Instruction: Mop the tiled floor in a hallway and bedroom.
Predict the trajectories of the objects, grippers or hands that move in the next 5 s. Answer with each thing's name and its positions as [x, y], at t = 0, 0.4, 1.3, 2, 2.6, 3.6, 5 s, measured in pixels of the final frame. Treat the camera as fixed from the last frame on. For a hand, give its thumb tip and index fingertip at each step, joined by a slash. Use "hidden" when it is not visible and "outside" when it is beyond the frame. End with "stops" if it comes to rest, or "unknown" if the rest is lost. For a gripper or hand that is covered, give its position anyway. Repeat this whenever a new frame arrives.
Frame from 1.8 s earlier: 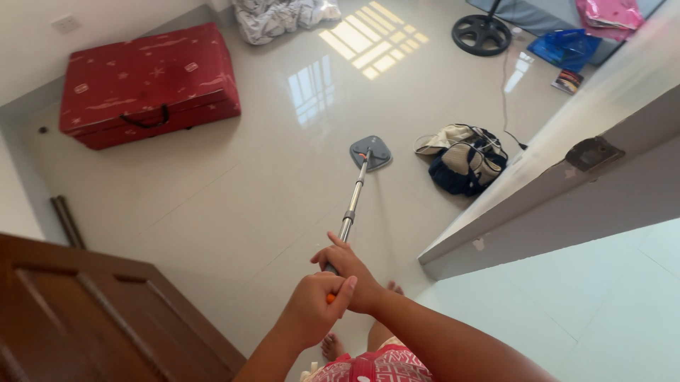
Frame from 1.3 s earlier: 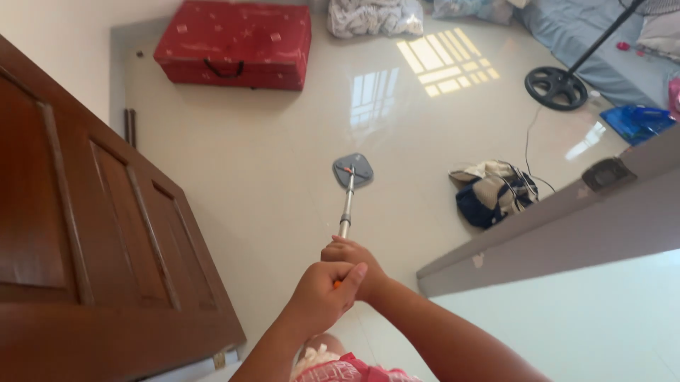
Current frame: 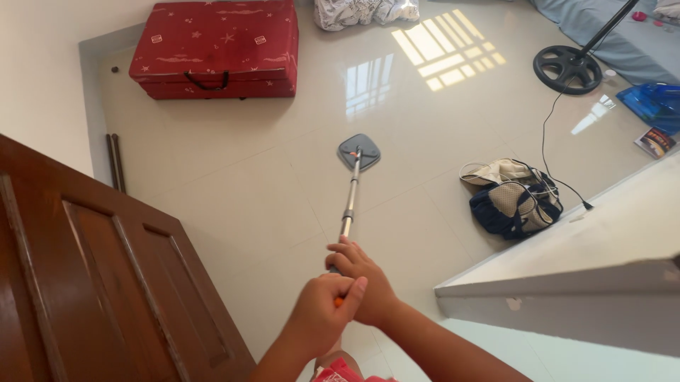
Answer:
gray flat mop with metal handle: [354, 183] [344, 232] [364, 200] outside outside outside outside
left hand: [362, 282]/[342, 309] [350, 331]/[336, 377] [402, 340]/[383, 355] outside outside unknown
right hand: [329, 287]/[326, 277] [312, 329]/[314, 320] [368, 317]/[360, 306] outside outside outside outside

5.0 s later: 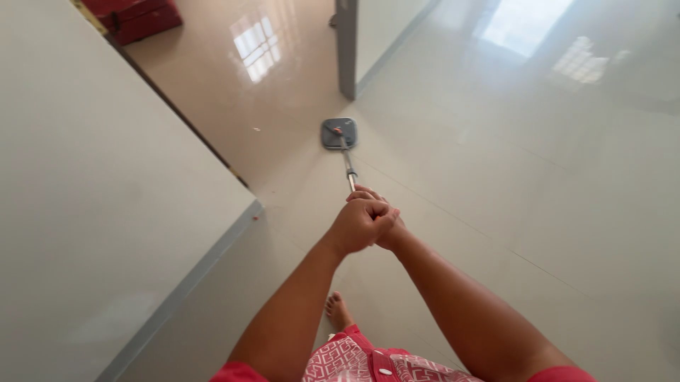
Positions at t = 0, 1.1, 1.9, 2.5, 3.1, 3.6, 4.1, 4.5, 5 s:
gray flat mop with metal handle: [347, 159] [360, 190] [335, 340] [374, 156] [329, 222] [312, 239] [422, 170] [415, 176] [330, 277]
left hand: [395, 212]/[386, 228] [388, 272]/[373, 282] outside [373, 260]/[352, 263] [304, 329]/[280, 338] [275, 337]/[259, 349] [406, 238]/[387, 249] [399, 269]/[376, 278] [257, 367]/[235, 378]
right hand: [354, 217]/[349, 209] [343, 261]/[343, 253] outside [345, 239]/[343, 241] [281, 303]/[292, 299] [262, 306]/[276, 304] [378, 236]/[375, 231] [368, 255]/[366, 255] [248, 333]/[259, 330]

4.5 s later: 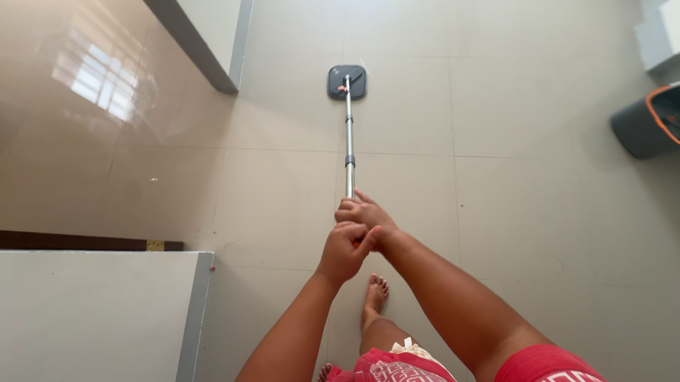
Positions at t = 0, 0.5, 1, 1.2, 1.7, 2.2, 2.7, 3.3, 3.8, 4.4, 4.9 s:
gray flat mop with metal handle: [350, 121] [305, 290] [379, 263] [441, 183] [454, 126] [472, 186] [483, 354] [529, 155] [578, 163] [520, 324] [511, 212]
left hand: [381, 229]/[363, 250] outside outside [484, 314]/[460, 322] [493, 269]/[473, 276] [486, 336]/[458, 350] outside [565, 291]/[545, 292] [605, 295]/[576, 304] outside [549, 352]/[521, 362]
right hand: [347, 227]/[345, 229] outside/[266, 377] [337, 360]/[359, 352] [412, 276]/[428, 281] [439, 241]/[435, 237] [416, 282]/[422, 286] outside [510, 259]/[519, 258] [527, 268]/[528, 262] outside [468, 327]/[486, 317]

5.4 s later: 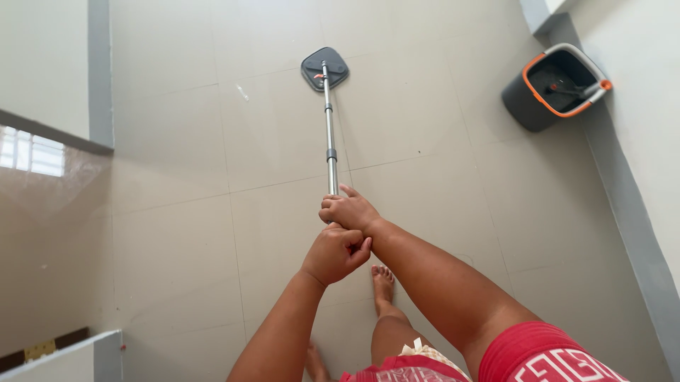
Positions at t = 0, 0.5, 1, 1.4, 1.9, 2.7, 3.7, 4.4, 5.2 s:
gray flat mop with metal handle: [328, 109] [352, 179] [463, 150] [520, 121] [524, 138] outside [583, 59] outside [479, 141]
left hand: [369, 242]/[352, 253] [308, 354]/[291, 348] [436, 325]/[412, 309] [508, 249]/[485, 249] [503, 325]/[475, 321] [575, 88]/[554, 93] [607, 186]/[572, 193] [571, 111]/[547, 123] [483, 247]/[458, 253]
right hand: [335, 219]/[332, 223] [297, 282]/[300, 281] [389, 246]/[395, 247] [453, 210]/[460, 209] [441, 266]/[445, 261] [525, 71]/[525, 69] [505, 154]/[511, 157] [514, 147]/[534, 103] [408, 215]/[412, 211]

